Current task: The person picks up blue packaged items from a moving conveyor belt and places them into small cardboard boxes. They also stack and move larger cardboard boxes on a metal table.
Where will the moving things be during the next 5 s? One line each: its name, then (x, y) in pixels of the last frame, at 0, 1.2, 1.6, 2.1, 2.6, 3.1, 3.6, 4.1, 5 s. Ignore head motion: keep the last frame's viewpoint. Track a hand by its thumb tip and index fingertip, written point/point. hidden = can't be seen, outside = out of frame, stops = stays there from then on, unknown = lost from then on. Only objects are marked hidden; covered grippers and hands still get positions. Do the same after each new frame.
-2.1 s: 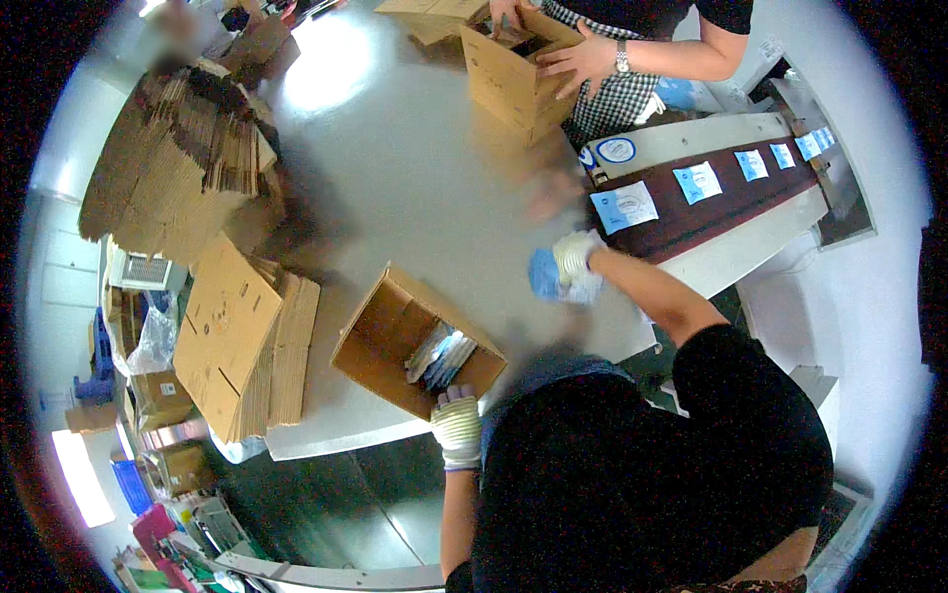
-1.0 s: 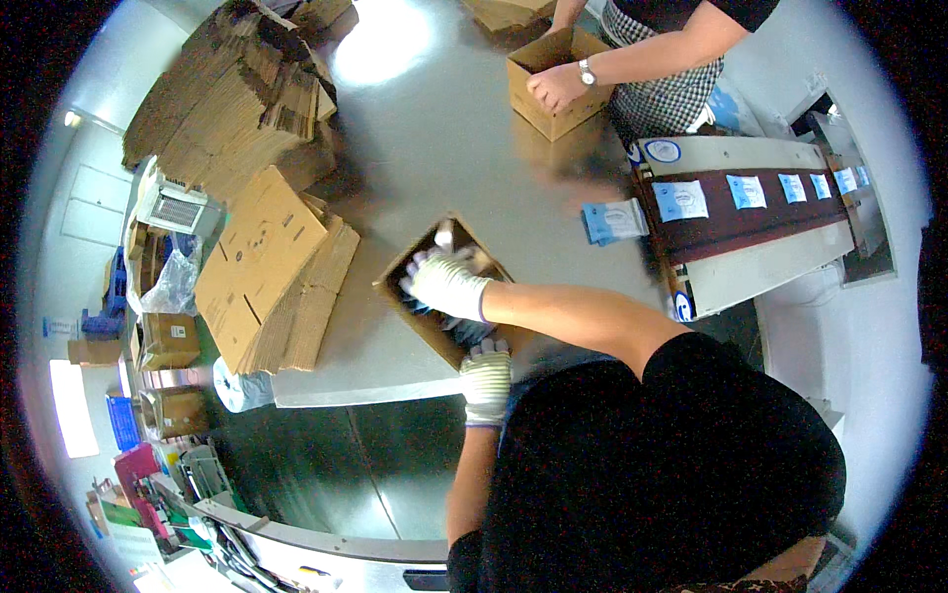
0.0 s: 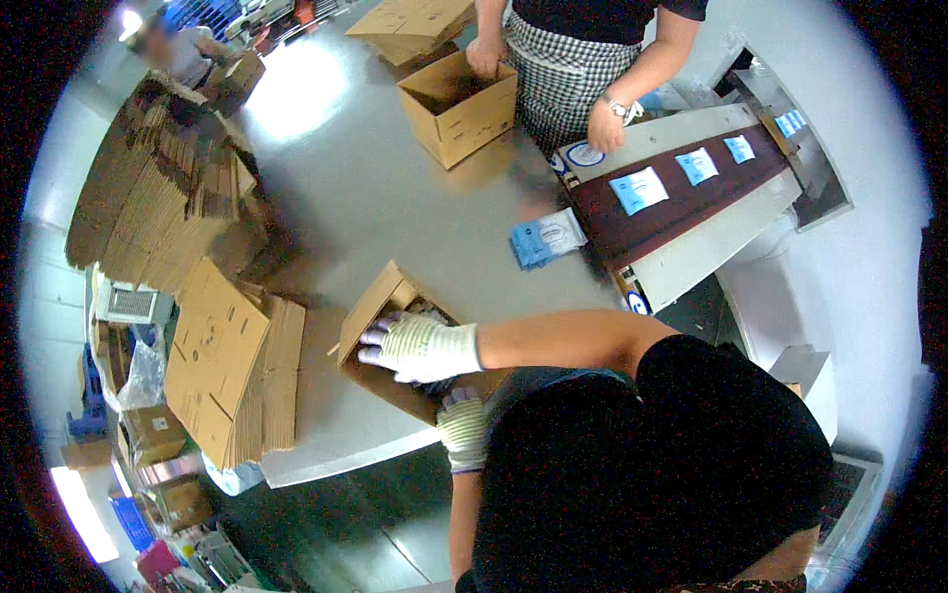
small cardboard box: (410, 347) (417, 338) (412, 339) (460, 334) (252, 39) stops
small cardboard box: (216, 357) (216, 357) (216, 357) (216, 357) (216, 357) (257, 407) (478, 390) (455, 409) (472, 388)
bunch of blue and white packets: (547, 239) (511, 303) (390, 336) (437, 315) hidden hidden hidden hidden hidden
left hand: (480, 401)/(471, 390) (471, 395)/(466, 390) (484, 394)/(479, 391) (469, 417)/(456, 401) (412, 436)/(393, 425) (320, 505)/(298, 509) (376, 464)/(372, 464) (407, 466)/(389, 459) (488, 403)/(478, 398)
right hand: (406, 367)/(379, 346) (520, 332)/(506, 296) (390, 319)/(377, 300) (499, 406)/(505, 398) (279, 319)/(239, 311) (332, 326)/(320, 306) (519, 272)/(525, 236) (511, 381)/(472, 320) (485, 355)/(484, 314)

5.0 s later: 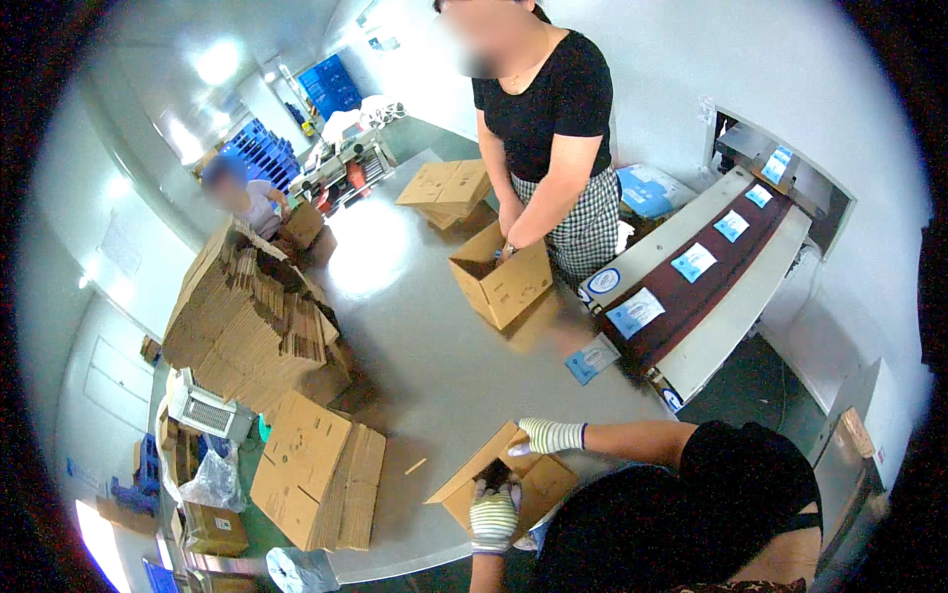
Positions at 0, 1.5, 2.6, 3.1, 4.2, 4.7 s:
small cardboard box: (504, 482) (504, 460) (485, 464) (476, 468) stops
left hand: (515, 491)/(508, 489) (531, 517)/(526, 517) (528, 514)/(516, 517) (518, 518)/(506, 520) stops
right hand: (510, 455)/(513, 429) (546, 507)/(548, 485) (535, 504)/(535, 495) (523, 509)/(524, 500) stops

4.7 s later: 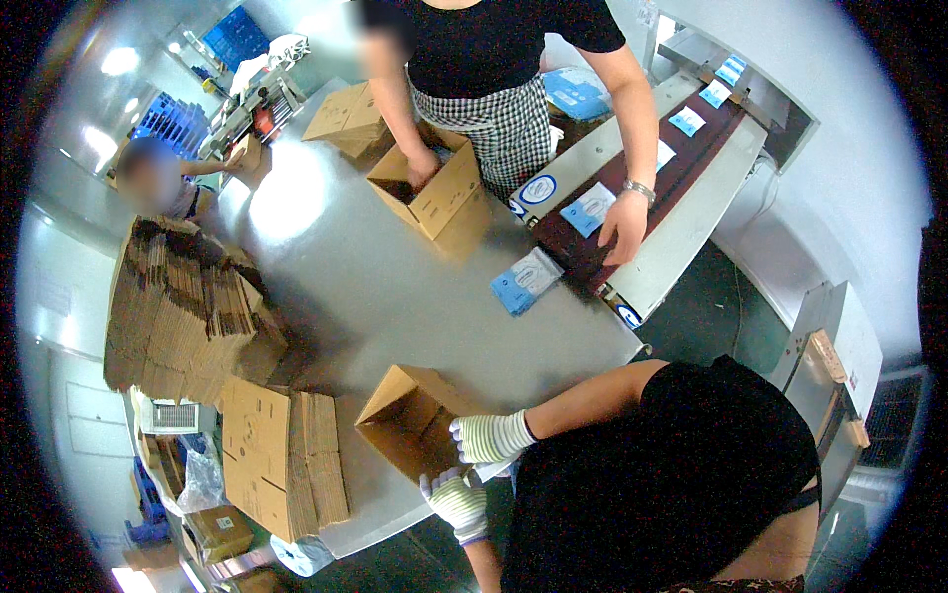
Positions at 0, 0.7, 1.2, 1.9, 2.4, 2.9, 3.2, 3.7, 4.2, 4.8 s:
bunch of blue and white packets: hidden hidden (531, 277) (531, 277) (531, 277) (531, 277) (531, 277) (528, 286) (542, 377) (450, 439)
left hand: (472, 471)/(460, 475) (472, 472)/(464, 472) (473, 472)/(464, 472) (472, 472)/(465, 471) (473, 472)/(465, 472) (473, 470)/(464, 472) (469, 467)/(461, 469) (468, 463)/(460, 469) (473, 457)/(463, 461) (494, 453)/(489, 449)
right hand: (479, 469)/(475, 454) (477, 463)/(475, 452) (476, 461)/(475, 451) (475, 458)/(476, 450) (474, 462)/(476, 453) (472, 466)/(470, 453) (478, 337)/(477, 331) (525, 284)/(520, 278) (546, 386)/(524, 366) (445, 436)/(431, 430)

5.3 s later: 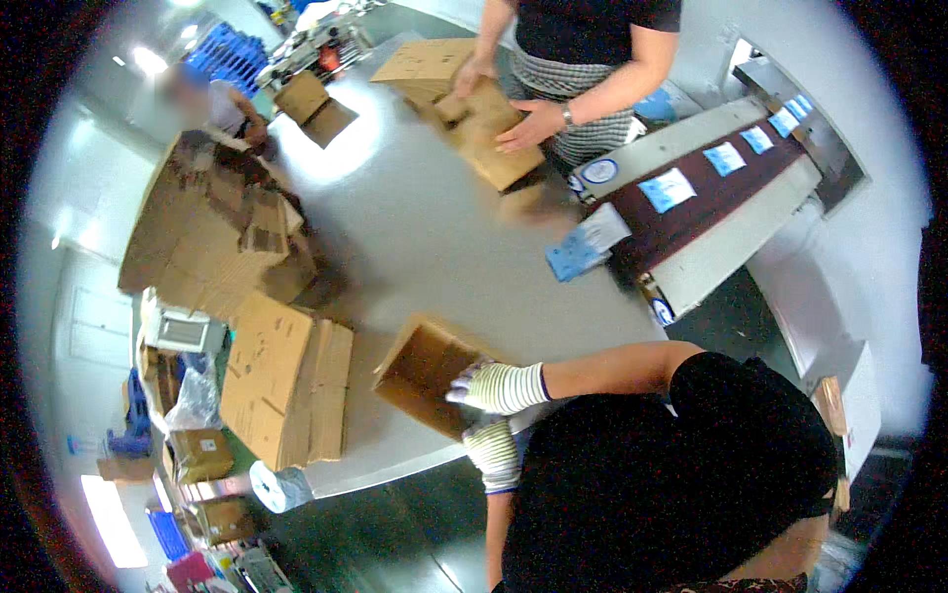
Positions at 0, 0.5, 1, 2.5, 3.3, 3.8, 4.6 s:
bunch of blue and white packets: (576, 255) (576, 255) (573, 254) (446, 374) stops
left hand: (503, 422)/(500, 424) (487, 416)/(481, 414) (487, 415)/(481, 416) (507, 419)/(503, 415) (494, 417)/(489, 413) stops
right hand: (480, 411)/(454, 396) (552, 353)/(540, 332) (572, 245)/(566, 234) (448, 376)/(437, 365) (566, 332)/(558, 313) (581, 247)/(572, 232) (589, 279)/(587, 265)

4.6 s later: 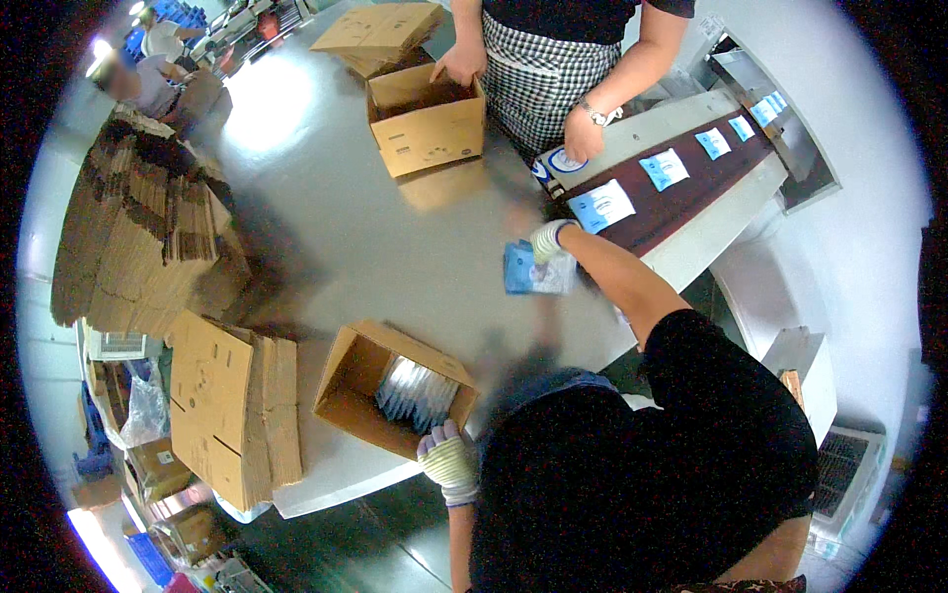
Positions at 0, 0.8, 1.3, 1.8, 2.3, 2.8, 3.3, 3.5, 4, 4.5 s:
small cardboard box: (396, 391) (402, 391) (412, 378) (256, 93) stops
small cardboard box: (212, 405) (212, 405) (212, 405) (212, 405) (231, 483) (444, 437) (458, 440) (448, 438) (457, 441) (471, 419)
bunch of blue and white packets: (538, 268) (358, 388) (396, 357) (396, 357) hidden hidden hidden hidden hidden hidden
left hand: (458, 430)/(451, 427) (468, 436)/(464, 433) (457, 443)/(449, 429) (420, 461)/(398, 452) (381, 500)/(362, 500) (346, 541)/(333, 499) (379, 521)/(381, 516) (362, 536)/(371, 520) (450, 518)/(432, 509) (482, 445)/(468, 447)
right hand: (545, 274)/(542, 258) (373, 386)/(353, 374) (474, 432)/(472, 425) (266, 328)/(229, 312) (308, 455)/(276, 441) (503, 321)/(499, 305) (486, 355)/(489, 305) (468, 368)/(459, 319) (476, 407)/(453, 341) (480, 393)/(475, 349)

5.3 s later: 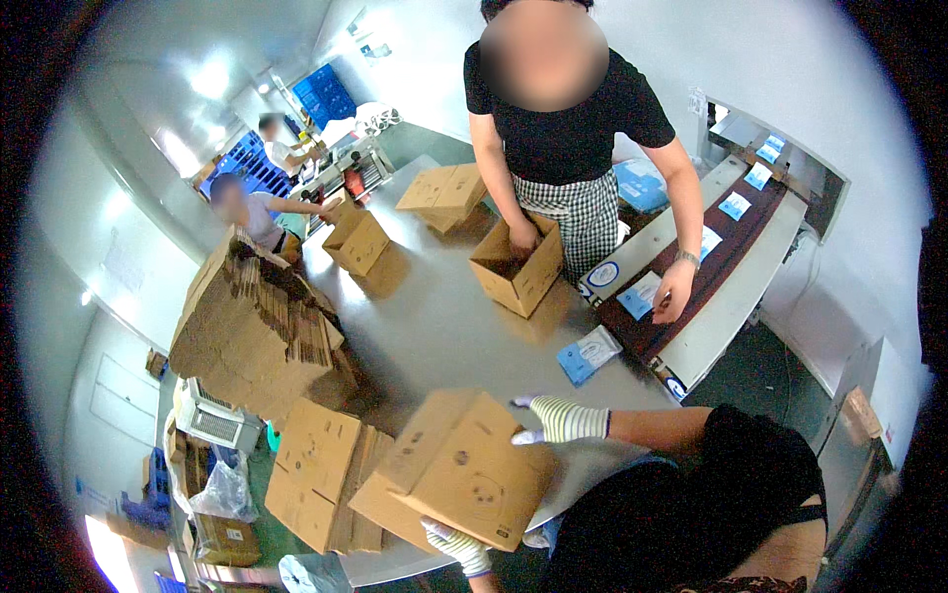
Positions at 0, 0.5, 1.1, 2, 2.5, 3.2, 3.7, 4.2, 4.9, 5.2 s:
small cardboard box: (462, 468) (485, 472) (497, 476) (470, 471) (463, 475) stops
left hand: (434, 518)/(442, 502) (492, 523)/(486, 512) (500, 532)/(497, 527) (514, 515)/(502, 518) stops
right hand: (515, 438)/(519, 399) (505, 494)/(491, 471) (525, 497)/(523, 475) (520, 504)/(516, 497) (514, 509)/(513, 499) stops

